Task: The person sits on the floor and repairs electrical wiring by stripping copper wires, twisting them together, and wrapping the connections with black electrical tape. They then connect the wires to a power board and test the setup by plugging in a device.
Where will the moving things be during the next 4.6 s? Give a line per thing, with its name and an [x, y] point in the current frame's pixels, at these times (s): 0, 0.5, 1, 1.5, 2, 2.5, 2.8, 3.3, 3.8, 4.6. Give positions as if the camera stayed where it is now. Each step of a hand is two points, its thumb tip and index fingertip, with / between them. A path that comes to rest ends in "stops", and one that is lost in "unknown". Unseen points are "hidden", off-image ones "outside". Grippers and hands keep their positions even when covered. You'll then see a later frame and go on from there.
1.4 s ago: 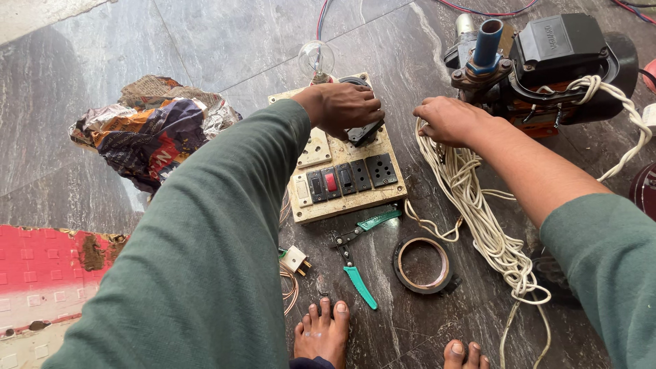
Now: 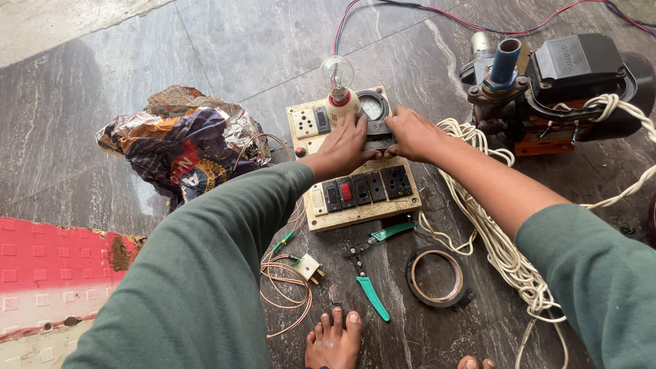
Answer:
black plastic terminal cover: [378, 137] [377, 141] [377, 139] [376, 139] [376, 139] [376, 136] [375, 136] [362, 140] [372, 144] [359, 143]
left hand: [372, 154]/[360, 126] [372, 167]/[359, 133] [370, 166]/[359, 126] [369, 166]/[360, 126] [371, 163]/[361, 134] [373, 165]/[361, 125] [372, 164]/[359, 133] [362, 165]/[358, 125] [349, 138]/[358, 109] [349, 136]/[364, 122]
right hand: [390, 154]/[389, 127] [392, 158]/[388, 130] [390, 157]/[386, 123] [389, 160]/[390, 127] [390, 159]/[390, 125] [385, 161]/[384, 117] [388, 158]/[389, 129] [376, 162]/[383, 132] [360, 142]/[400, 136] [376, 156]/[378, 119]

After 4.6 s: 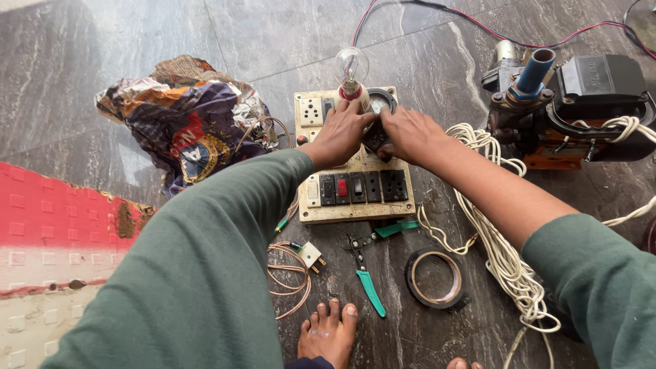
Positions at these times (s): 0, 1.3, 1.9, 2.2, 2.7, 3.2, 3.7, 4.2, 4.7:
left hand: [359, 130]/[375, 118] [362, 156]/[365, 127] [358, 157]/[362, 125] [356, 154]/[359, 126] [410, 158]/[429, 157] [520, 206]/[537, 195] [534, 216]/[547, 202] [501, 226]/[491, 219] [520, 229]/[506, 230]
right hand: [384, 153]/[390, 117] [385, 159]/[396, 130] [403, 147]/[405, 133] [401, 146]/[393, 132] [451, 183]/[449, 160] [578, 189]/[581, 169] outside outside outside

